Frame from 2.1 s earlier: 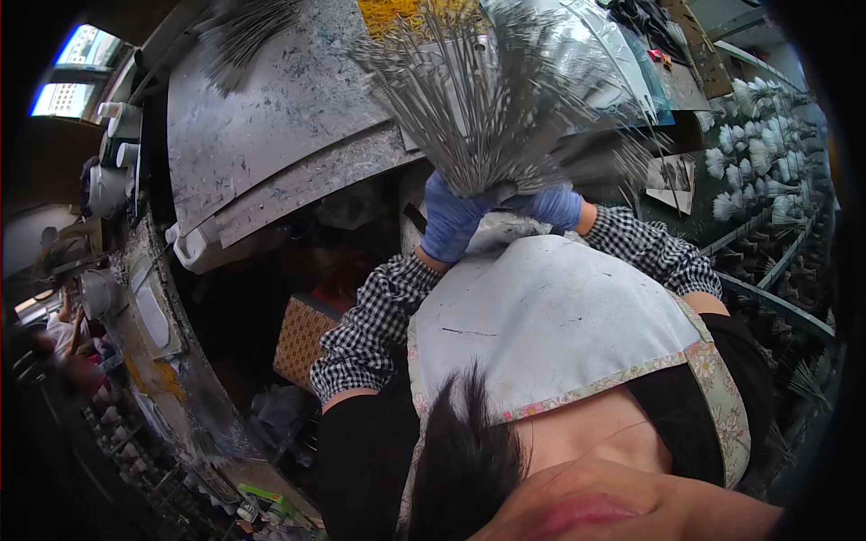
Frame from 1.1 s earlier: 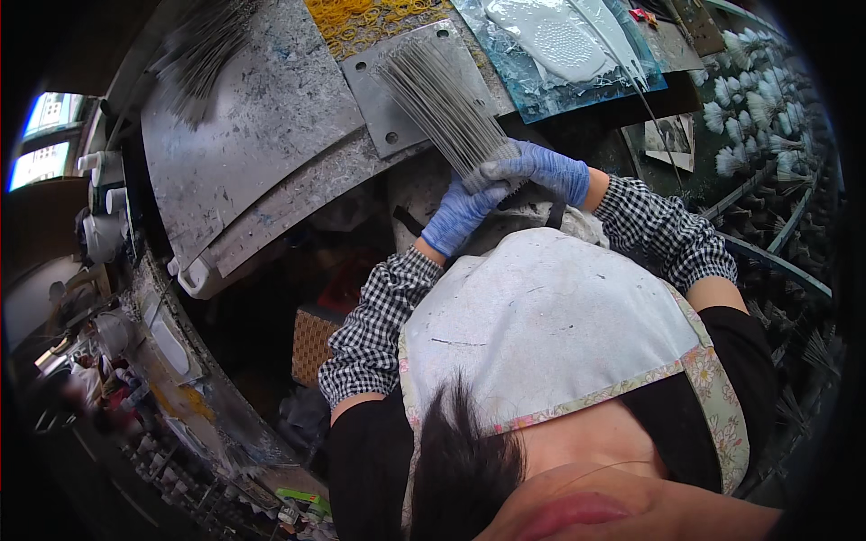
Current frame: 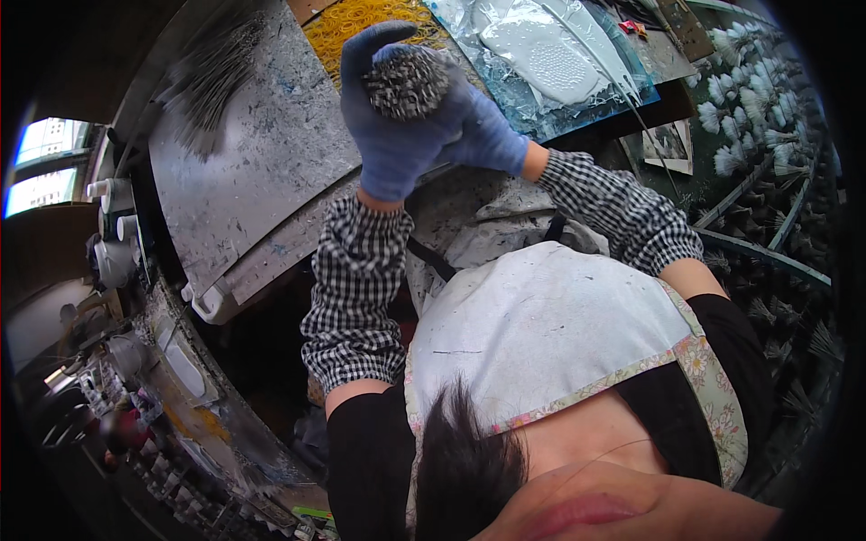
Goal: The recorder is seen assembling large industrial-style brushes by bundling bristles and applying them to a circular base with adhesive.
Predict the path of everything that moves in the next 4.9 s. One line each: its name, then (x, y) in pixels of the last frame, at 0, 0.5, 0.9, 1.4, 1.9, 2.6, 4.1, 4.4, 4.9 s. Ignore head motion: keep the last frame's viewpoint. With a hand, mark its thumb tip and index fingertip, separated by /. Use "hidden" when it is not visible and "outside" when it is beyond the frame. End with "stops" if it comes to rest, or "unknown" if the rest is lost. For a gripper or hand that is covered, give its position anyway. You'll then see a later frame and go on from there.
bundle of gray bristles: (409, 88) (404, 73) (411, 87) (399, 78) (553, 65) (564, 59) (567, 57) (564, 56) (477, 78)
left hand: (462, 69)/(404, 19) (434, 56)/(424, 47) (460, 24)/outside (441, 15)/(473, 2) (614, 13)/(613, 14) (641, 12)/(631, 10) (641, 17)/(642, 21) (636, 18)/(638, 20) unknown
right hand: (419, 164)/(420, 78) (414, 149)/(414, 79) (394, 114)/(388, 81) (380, 123)/(376, 91) (516, 68)/(521, 23) (545, 49)/(554, 20) (542, 51)/(559, 17) (539, 55)/(553, 22) (544, 65)/(553, 30)

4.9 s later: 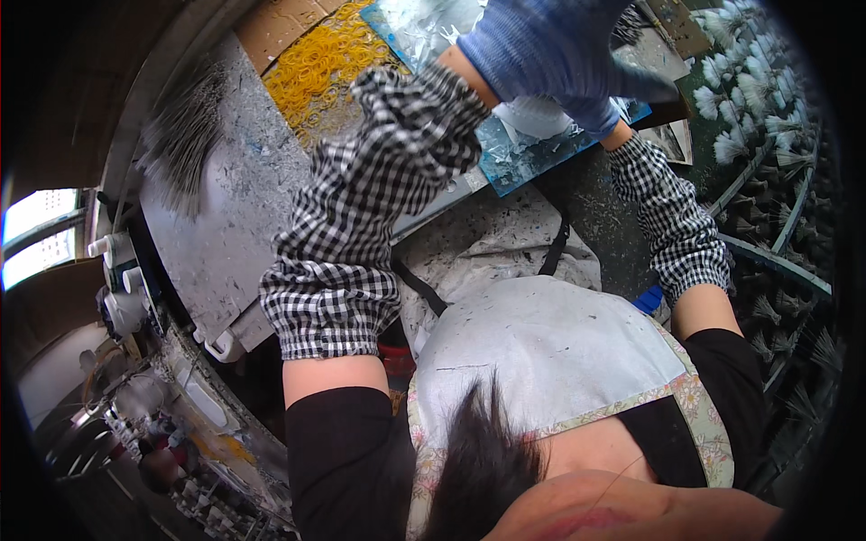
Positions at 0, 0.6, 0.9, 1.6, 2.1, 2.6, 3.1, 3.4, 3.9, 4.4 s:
bundle of gray bristles: (447, 118) (346, 176) (338, 137) (240, 141) (337, 171) (362, 168) (356, 174) (335, 154) (353, 152) (329, 188)
yellow rubber band: hidden hidden hidden hidden (440, 130) (418, 145) (275, 151) hidden hidden hidden
right hand: (524, 84)/(532, 44) (371, 80)/(359, 67) (316, 63)/(318, 59) (322, 103)/(292, 127) (316, 108)/(318, 31) (333, 110)/(335, 71) (291, 152)/(229, 153) unknown

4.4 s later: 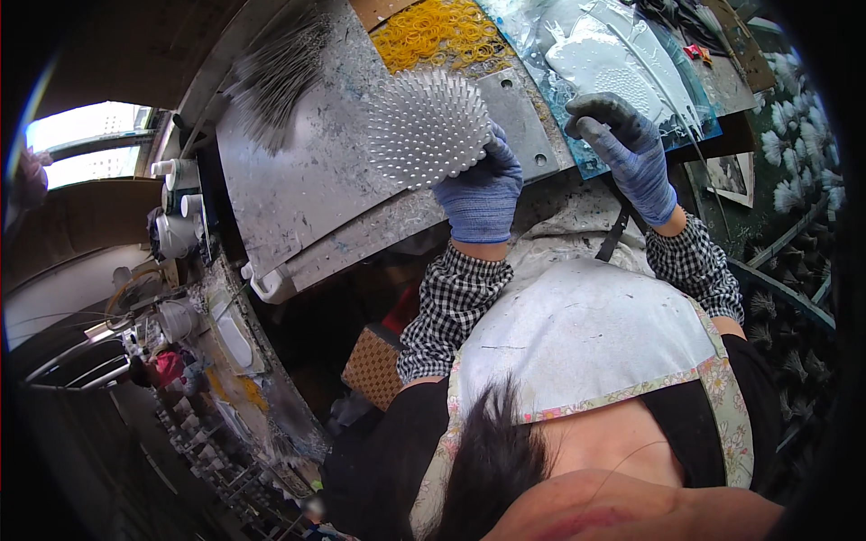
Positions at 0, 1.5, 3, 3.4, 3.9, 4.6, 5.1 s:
bundle of gray bristles: (430, 131) (386, 196) (537, 102) (598, 100) hidden hidden (563, 83)
yellow rubber band: hidden (310, 177) hidden hidden hidden hidden (628, 111)
left hand: (431, 134)/(450, 109) (346, 187)/(355, 164) (507, 57)/(504, 42) (607, 42)/(587, 4) (617, 61)/(632, 39) (617, 69)/(631, 45) (573, 88)/(583, 79)
right hand: (584, 129)/(569, 111) (538, 138)/(523, 128) (554, 105)/(557, 95) (610, 83)/(604, 68) (608, 82)/(595, 61) (608, 86)/(596, 72) (603, 105)/(592, 79)

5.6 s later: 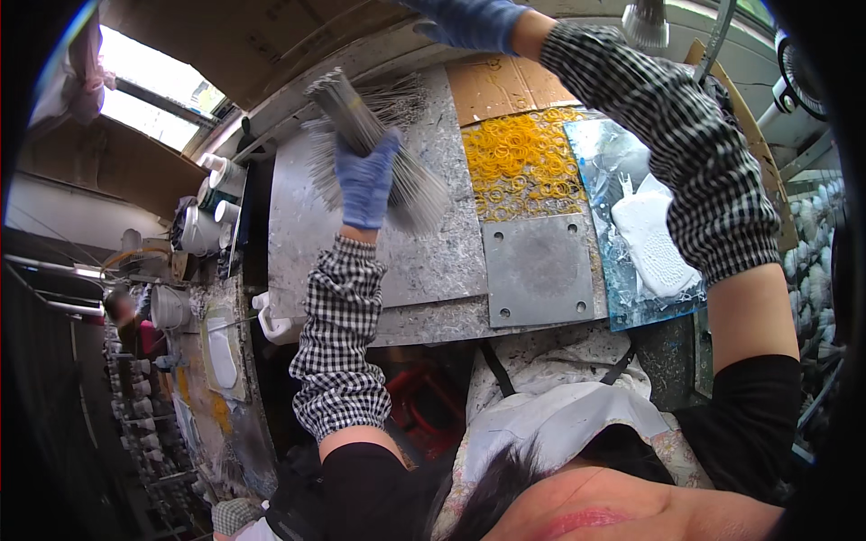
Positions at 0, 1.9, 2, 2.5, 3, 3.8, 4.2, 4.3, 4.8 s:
bundle of gray bristles: (376, 149) (584, 9) (584, 9) (584, 9) hidden hidden hidden hidden hidden
bundle of gray bristles: hidden hidden hidden (366, 157) (385, 261) (383, 304) (392, 249) (468, 249) (527, 295)
loose pile of gray bristles: (379, 122) (379, 122) (379, 122) (359, 118) (360, 198) (351, 215) (369, 204) stops
left hand: (396, 134)/(371, 118) (409, 142)/(393, 97) (378, 158)/(364, 118) (385, 166)/(369, 136) (401, 273)/(383, 234) (386, 304)/(389, 281) (414, 248)/(422, 208) (477, 272)/(479, 212) (557, 260)/(558, 230)
right hand: (422, 21)/outside (606, 1)/outside (506, 96)/(479, 65) (378, 134)/(377, 93) (393, 218)/(387, 178) (385, 208)/(361, 164) (353, 336)/(287, 232) (376, 342)/(332, 263) (453, 296)/(427, 233)

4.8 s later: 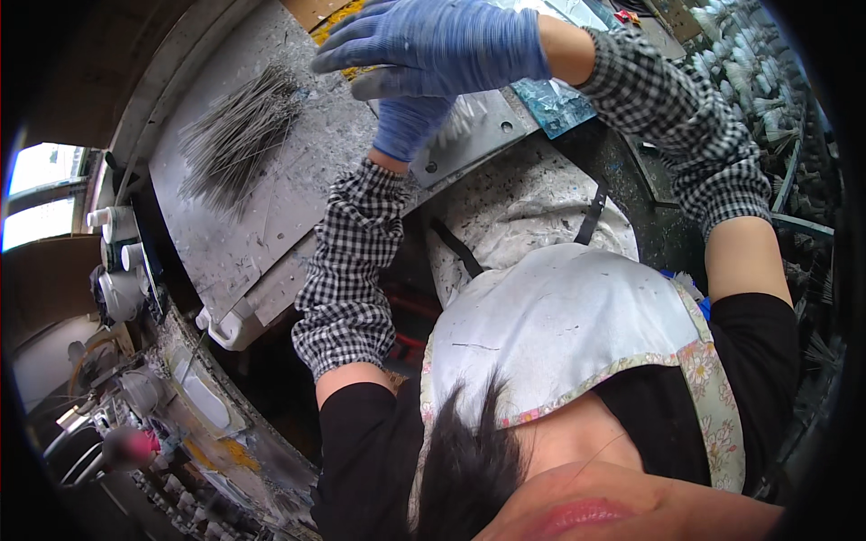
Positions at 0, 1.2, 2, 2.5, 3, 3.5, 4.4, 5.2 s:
bundle of gray bristles: (440, 101) (454, 136) (461, 146) (465, 146) (241, 316) (460, 132) (481, 162) (447, 63)
left hand: (454, 76)/(441, 45) (463, 169)/(449, 124) (504, 205)/(492, 200) (450, 228)/(443, 223) (344, 244)/(334, 237) (532, 208)/(500, 176) (535, 213)/(506, 186) (480, 44)/(458, 29)
right hand: (359, 114)/(302, 65) (471, 150)/(453, 102) (499, 208)/(490, 188) (546, 182)/(536, 163) (580, 114)/(571, 87) (502, 208)/(483, 183) (528, 241)/(505, 200) unknown

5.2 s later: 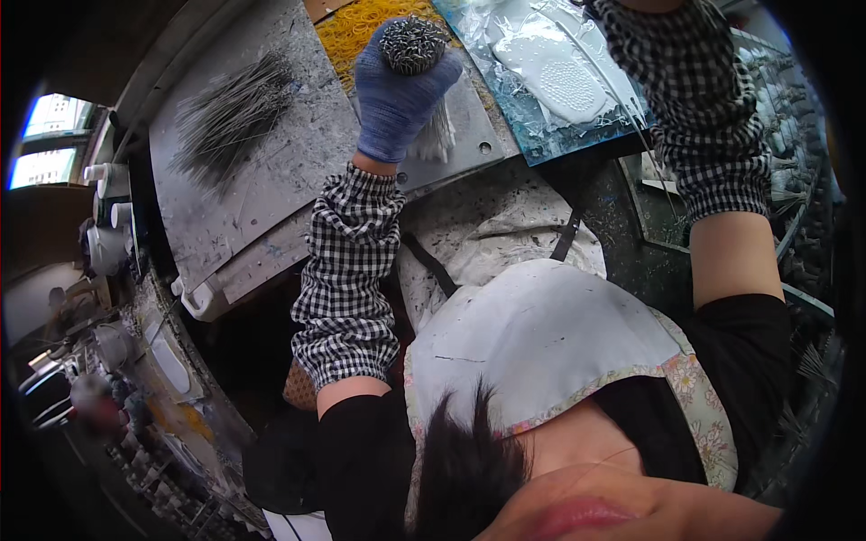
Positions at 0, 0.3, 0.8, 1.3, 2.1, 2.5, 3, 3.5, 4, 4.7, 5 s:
bundle of gray bristles: (419, 81) (426, 100) (426, 112) (434, 90) (441, 166) (438, 153) (455, 141) (470, 209) (404, 81) (422, 77) (432, 119)
left hand: (455, 64)/(436, 46) (439, 61)/(433, 32) (448, 64)/(425, 36) (458, 156)/(425, 100) (487, 199)/(479, 184) (479, 190)/(460, 174) (506, 204)/(474, 168) (469, 229)/(446, 171) (445, 55)/(413, 33) (466, 43)/(446, 15) (470, 68)/(450, 56)

